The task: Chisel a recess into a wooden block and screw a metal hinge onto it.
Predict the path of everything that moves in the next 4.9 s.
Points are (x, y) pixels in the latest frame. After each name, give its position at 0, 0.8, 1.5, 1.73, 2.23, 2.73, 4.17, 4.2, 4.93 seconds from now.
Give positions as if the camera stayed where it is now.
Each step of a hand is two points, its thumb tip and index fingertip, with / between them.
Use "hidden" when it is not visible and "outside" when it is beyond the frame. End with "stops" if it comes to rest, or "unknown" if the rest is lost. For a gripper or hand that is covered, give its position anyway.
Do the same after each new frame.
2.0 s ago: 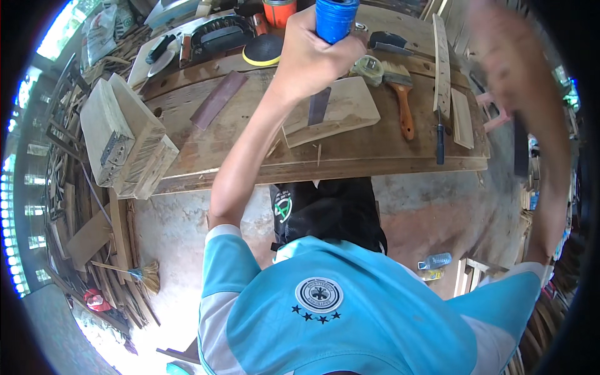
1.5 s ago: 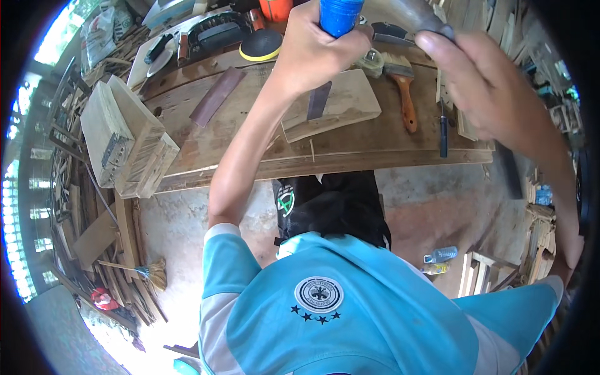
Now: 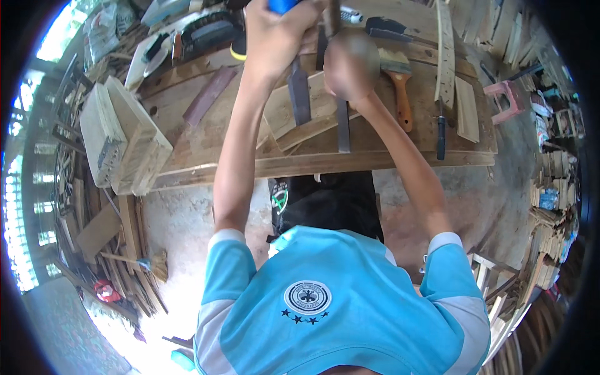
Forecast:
blue-handled chisel: (292, 54) (306, 64) (286, 54) (280, 57) (241, 95) (242, 85) (294, 68) (290, 68) (296, 75)
long wooden-handled chisel: (337, 66) (546, 61) (329, 65) (341, 70) (332, 77) (333, 71) (380, 63) (376, 61) (359, 59)
left hand: (312, 5)/(302, 14) (339, 43)/(324, 44) (315, 11)/(298, 29) outside/(285, 12) (195, 65)/(199, 66) (183, 58)/(211, 33) (308, 15)/(286, 12) (307, 14)/(285, 11) (313, 14)/(286, 13)
right hand: (335, 41)/(330, 61) (436, 12)/(445, 22) (323, 49)/(323, 67) (335, 49)/(330, 67) (327, 54)/(326, 75) (327, 50)/(321, 67) (341, 42)/(342, 56) (340, 40)/(339, 54) (291, 48)/(293, 66)

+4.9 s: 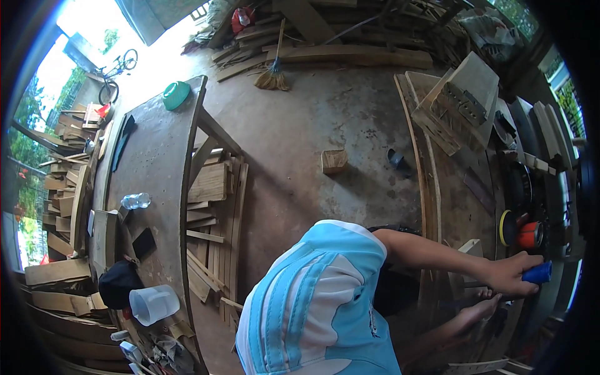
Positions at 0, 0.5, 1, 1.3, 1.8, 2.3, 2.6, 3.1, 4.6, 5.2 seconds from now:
blue-handled chisel: (502, 280) (503, 279) (503, 286) (511, 296) (504, 296) (500, 306) (499, 300) (487, 324) (495, 339) (523, 343)
long wooden-handled chisel: (489, 309) (493, 324) (506, 351) (515, 374) outside outside (494, 358) (487, 366) (501, 372) (514, 369)
pale curved wooden block: (472, 272) (472, 272) (472, 272) (472, 272) (472, 272) (472, 272) (472, 272) (472, 272) (493, 263) (496, 282)
left hand: (531, 293)/(533, 275) (529, 299)/(533, 281) (519, 305)/(526, 291) (524, 295)/(526, 280) (514, 316)/(515, 302) (507, 326)/(515, 312) (509, 323)/(514, 307) (495, 342)/(505, 327) (475, 272)/(512, 268) (499, 284)/(516, 274)
right hand: (503, 260)/(491, 261) (504, 312)/(493, 308) (514, 343)/(517, 343) (518, 331)/(520, 328) unknown

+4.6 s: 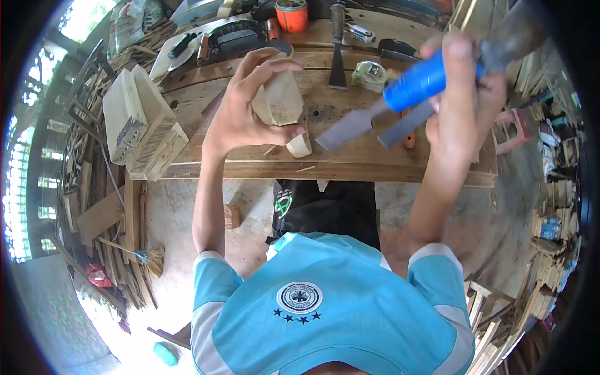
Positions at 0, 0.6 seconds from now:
blue-handled chisel: (389, 101) (390, 60)
pale curved wooden block: (281, 103) (300, 109)
left hand: (293, 129)/(293, 67) (288, 114)/(300, 60)

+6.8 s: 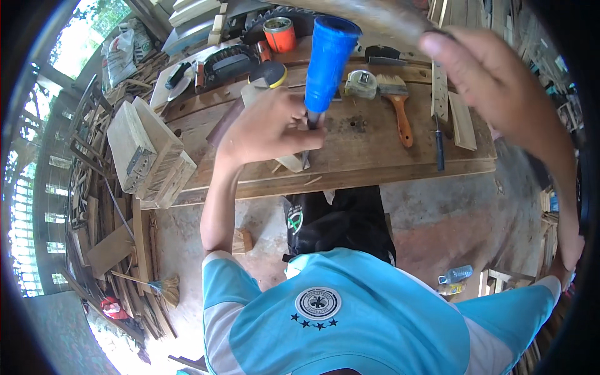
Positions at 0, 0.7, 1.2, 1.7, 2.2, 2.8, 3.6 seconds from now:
blue-handled chisel: (316, 108) (282, 53) (252, 35) (214, 88) (317, 112) (352, 56) (377, 49)
long wooden-handled chisel: (469, 61) (553, 78) (507, 35) (485, 62) (426, 184) (424, 180) (429, 178)
pale curved wooden block: (275, 127) (279, 129) (279, 129) (279, 129) (346, 115) (364, 68) (375, 66)
left hand: (319, 130)/(303, 128) (302, 38)/(304, 66) (271, 11)/(286, 8) (250, 92)/(245, 88) (346, 144)/(320, 97) (367, 87)/(355, 50) (379, 75)/(375, 43)
right hand: (422, 48)/(435, 73) (532, 82)/(522, 92) (501, 15)/(485, 34) (495, 59)/(483, 84) (428, 185)/(420, 197) (420, 184)/(415, 197) (414, 186)/(409, 195)

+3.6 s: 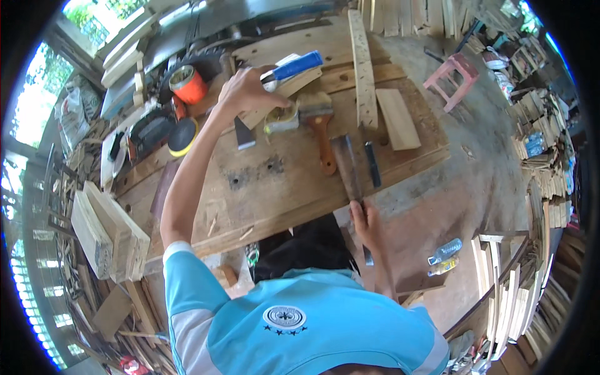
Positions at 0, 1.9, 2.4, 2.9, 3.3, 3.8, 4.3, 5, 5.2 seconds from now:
blue-handled chisel: (272, 76) (278, 46) stops
long wooden-handled chisel: (357, 202) hidden (325, 57) stops
pale curved wooden block: (274, 96) hidden (275, 54) stops
curved wooden block with dark end: (91, 230) (98, 228) (155, 215) (207, 209) (195, 207) (177, 171) (263, 172) (252, 201) (250, 199)
left hand: (284, 101)/(276, 64) (95, 201)/(91, 199) (120, 230)/(128, 200) (152, 189)/(178, 173) (138, 200)/(162, 171) (218, 186)/(147, 187) (226, 201)/(194, 167) (215, 224)/(195, 202) (216, 221)/(191, 196)
right hand: (354, 204)/(354, 211) (327, 137)/(322, 130) (241, 278)/(225, 225) (288, 214)/(261, 239) (259, 201)/(245, 183) (207, 249)/(197, 164) (316, 189)/(321, 150) (304, 188)/(301, 171) (299, 192)/(296, 163)

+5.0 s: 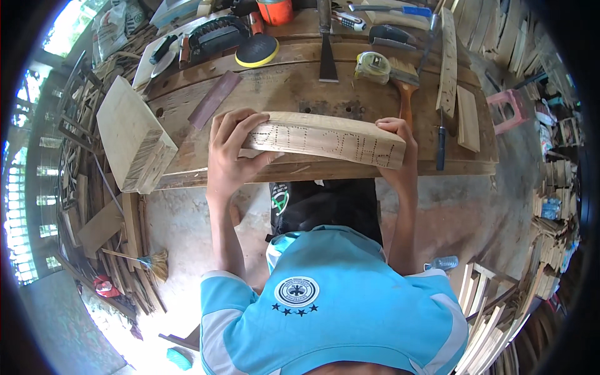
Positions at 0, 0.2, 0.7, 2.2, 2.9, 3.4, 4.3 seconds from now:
curved wooden block with dark end: (321, 139) (320, 136) (322, 112) (303, 133) (281, 140) (260, 127) (262, 125)
left hand: (273, 149)/(266, 115) (277, 146)/(263, 108) (261, 151)/(249, 133) (246, 165)/(229, 152) (250, 158)/(226, 130) (213, 157)/(206, 125) (271, 170)/(235, 139)
right hand: (375, 146)/(383, 127) (371, 148)/(383, 118) (379, 137)/(394, 119) (369, 135)/(380, 113) (325, 154)/(338, 79) (352, 128)/(346, 108) (271, 43)/(268, 58)

